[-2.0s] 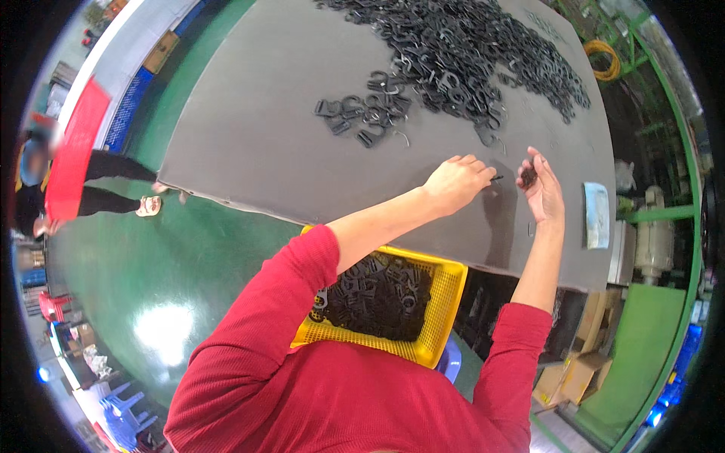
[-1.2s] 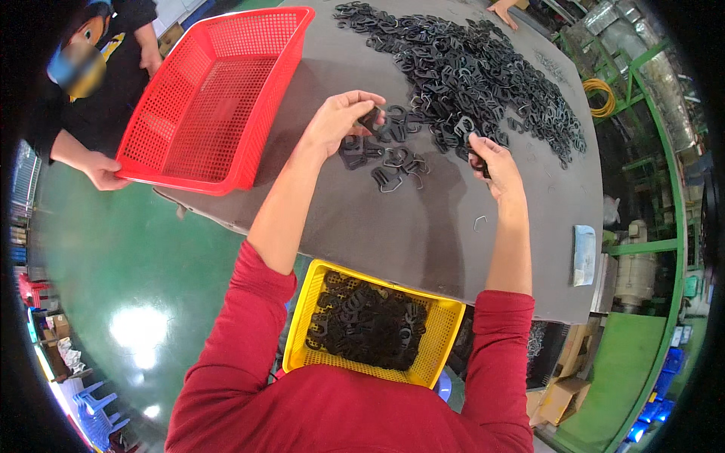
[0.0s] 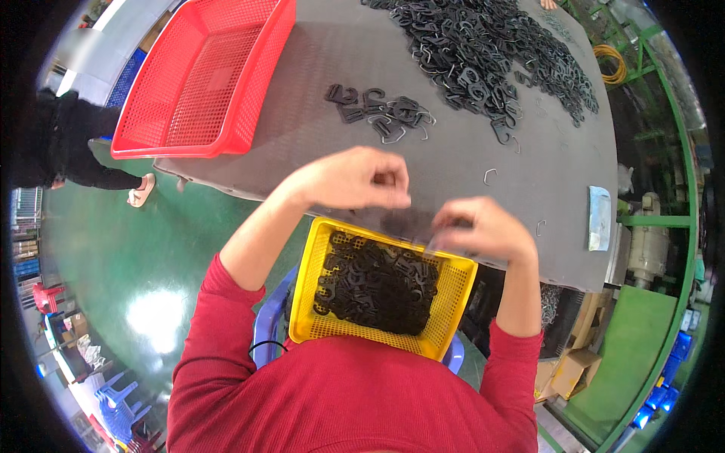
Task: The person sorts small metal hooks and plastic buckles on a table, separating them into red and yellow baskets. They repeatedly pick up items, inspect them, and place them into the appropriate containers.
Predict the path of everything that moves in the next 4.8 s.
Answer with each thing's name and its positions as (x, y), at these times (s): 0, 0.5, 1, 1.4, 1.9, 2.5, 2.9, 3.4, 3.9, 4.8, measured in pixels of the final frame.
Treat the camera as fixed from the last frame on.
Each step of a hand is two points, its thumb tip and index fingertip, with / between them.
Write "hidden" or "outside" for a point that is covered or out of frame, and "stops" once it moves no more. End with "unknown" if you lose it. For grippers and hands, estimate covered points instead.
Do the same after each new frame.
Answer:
small bunch of black plastic buckles: (343, 96) (376, 74) (339, 57) (352, 85) (365, 217) hidden hidden hidden hidden hidden
black plastic hook buckle: (406, 110) (427, 90) (375, 82) (394, 66) (396, 229) hidden hidden hidden hidden hidden
black plastic hook buckle: (352, 113) (352, 113) (352, 113) (352, 113) (352, 113) (378, 214) hidden hidden hidden hidden
black plastic hook buckle: (386, 128) (386, 128) (386, 128) (386, 128) (386, 128) (422, 129) hidden hidden hidden hidden
bunch of small metal hooks: hidden hidden hidden hidden (409, 127) (409, 127) (409, 127) (446, 171) hidden hidden
left hand: (406, 184)/(400, 174) (375, 72)/(373, 67) (331, 41)/(344, 50) (354, 95)/(334, 79) (368, 177)/(372, 158) (371, 198)/(365, 199) (378, 102)/(364, 71) (432, 140)/(441, 114) (372, 125)/(378, 103) (463, 66)/(448, 50)
right hand: (444, 230)/(445, 217) (439, 87)/(436, 85) (383, 79)/(404, 71) (397, 70)/(402, 71) (413, 182)/(415, 178) (433, 124)/(434, 127) (534, 187)/(552, 176) (453, 174)/(467, 146) (507, 183)/(516, 163) (481, 82)/(492, 73)

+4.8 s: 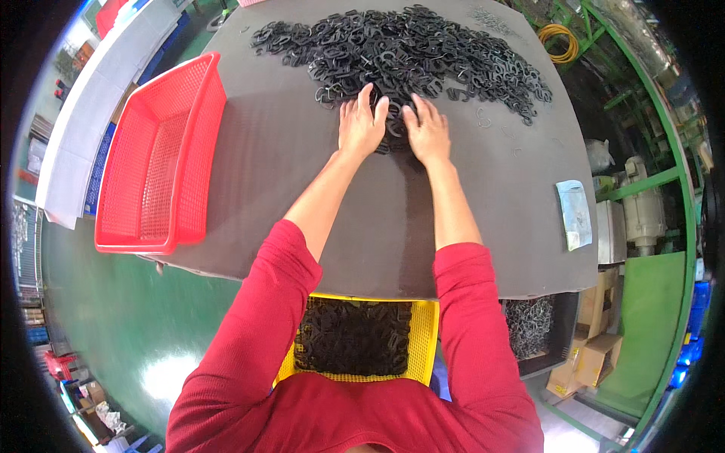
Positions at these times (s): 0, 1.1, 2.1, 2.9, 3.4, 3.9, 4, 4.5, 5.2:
heap of black buckles and metal hooks: (391, 125) (289, 157) hidden (295, 159) stops
small bunch of black plastic buckles: hidden (432, 200) (432, 200) (432, 200) (432, 200) (423, 188) (418, 190) (366, 335) hidden
black plastic hook buckle: hidden hidden hidden hidden (381, 206) (381, 206) (381, 206) (381, 206) (359, 188)
small bunch of black plastic buckles: hidden hidden hidden hidden hidden (448, 227) (448, 227) (448, 227) (451, 203)
left hand: (382, 102)/(366, 89) (343, 160)/(346, 141) (348, 158)/(356, 146) (410, 182)/(398, 175) (362, 142)/(369, 144) (373, 165)/(370, 154) (358, 158)/(355, 152) (383, 194)/(374, 162) (354, 187)/(348, 183)
right hand: (404, 112)/(417, 97) (465, 141)/(461, 131) (421, 136)/(412, 122) (475, 176)/(474, 177) (417, 138)/(438, 123) (415, 181)/(425, 167) (420, 189)/(431, 169) (390, 288)/(399, 264) (473, 163)/(472, 162)

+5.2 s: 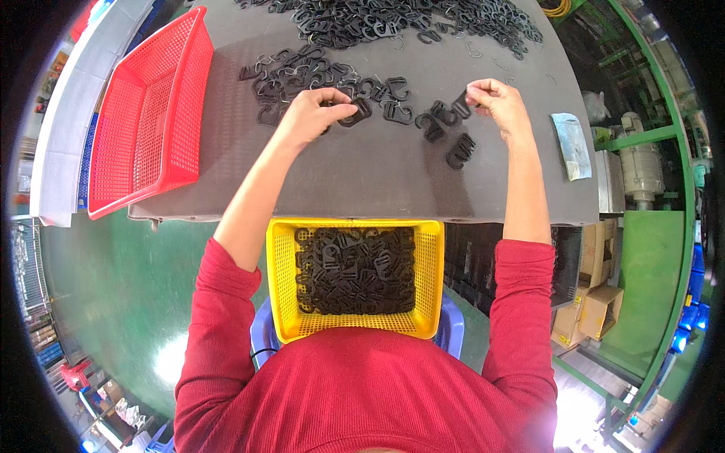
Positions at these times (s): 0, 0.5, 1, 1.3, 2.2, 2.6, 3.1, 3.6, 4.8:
heap of black buckles and metal hooks: (297, 79) (297, 79) (297, 79) (297, 79) (297, 79) (297, 79) (297, 79) (297, 79) (376, 94)
black plastic hook buckle: (355, 111) (367, 157) hidden hidden hidden hidden hidden hidden hidden
small bunch of black plastic buckles: (450, 122) (453, 130) (374, 215) hidden hidden hidden hidden hidden hidden
small bunch of black plastic buckles: (397, 102) (397, 102) (397, 102) (398, 96) (407, 95) (438, 107) (438, 116) (437, 131) (405, 183)
left hand: (350, 111)/(343, 110) (407, 129)/(406, 132) (363, 277)/(367, 244) (373, 116)/(372, 93) (337, 88)/(328, 96) (391, 149)/(390, 130) (366, 73)/(369, 60) (348, 216)/(357, 206) (363, 75)/(369, 70)
right hand: (469, 88)/(468, 87) (470, 99)/(467, 97) (385, 235)/(384, 222) (401, 91)/(414, 70) (407, 83)/(411, 86) (439, 90)/(443, 94) (436, 121)/(450, 111) (444, 141)/(452, 125) (404, 189)/(401, 173)

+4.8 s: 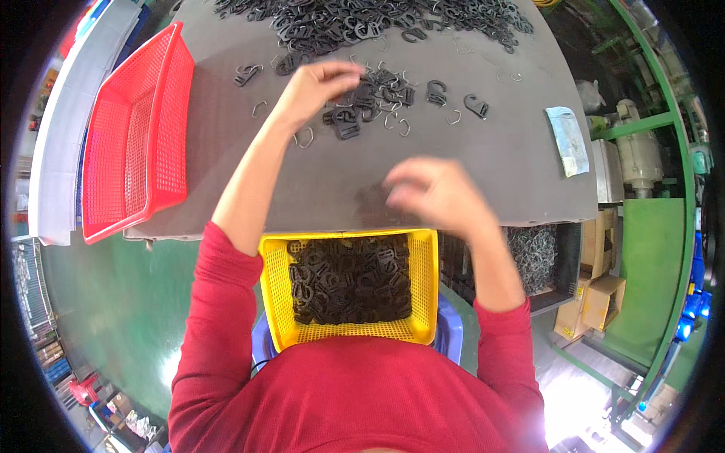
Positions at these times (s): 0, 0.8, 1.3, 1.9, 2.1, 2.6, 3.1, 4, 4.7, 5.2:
small bunch of black plastic buckles: hidden (414, 85) (228, 101) (255, 73) (263, 69) (246, 82) (304, 103) hidden (373, 271) hidden
small bunch of black plastic buckles: hidden hidden (358, 56) (323, 65) (337, 110) hidden hidden hidden hidden hidden
left hand: (353, 80)/(360, 74) (427, 91)/(413, 90) (217, 76)/(220, 97) (260, 63)/(254, 73) (267, 77)/(252, 76) (246, 70)/(250, 77) (317, 57)/(328, 81) (391, 83)/(385, 61) (355, 273)/(363, 251) (347, 127)/(347, 106)
right hand: (397, 200)/(394, 183) (433, 55)/(435, 60) (341, 49)/(341, 51) (325, 78)/(324, 60) (332, 135)/(327, 117) (371, 105)/(379, 78) (395, 71)/(414, 71) (414, 113)/(421, 100) (400, 196)/(392, 180) (375, 123)/(384, 100)

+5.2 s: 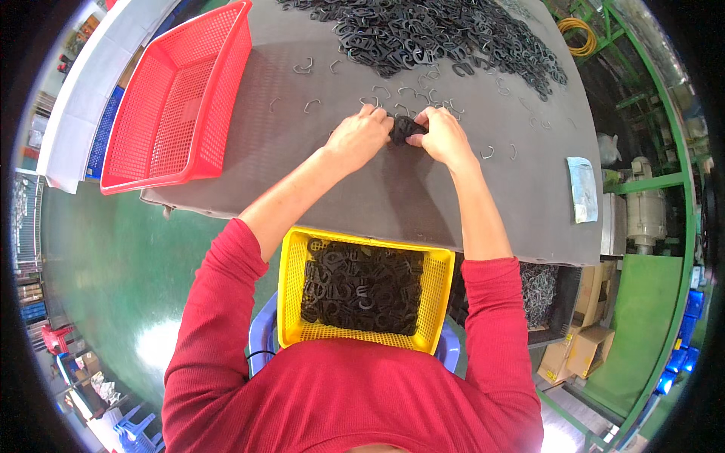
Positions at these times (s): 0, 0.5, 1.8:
small bunch of black plastic buckles: (406, 129) (394, 235) hidden
bunch of small metal hooks: (431, 102) (431, 102) (436, 136)
left hand: (384, 141)/(388, 122) (378, 240)/(389, 213) (434, 98)/(427, 71)
right hand: (411, 143)/(421, 123) (408, 250)/(404, 211) (441, 87)/(448, 73)

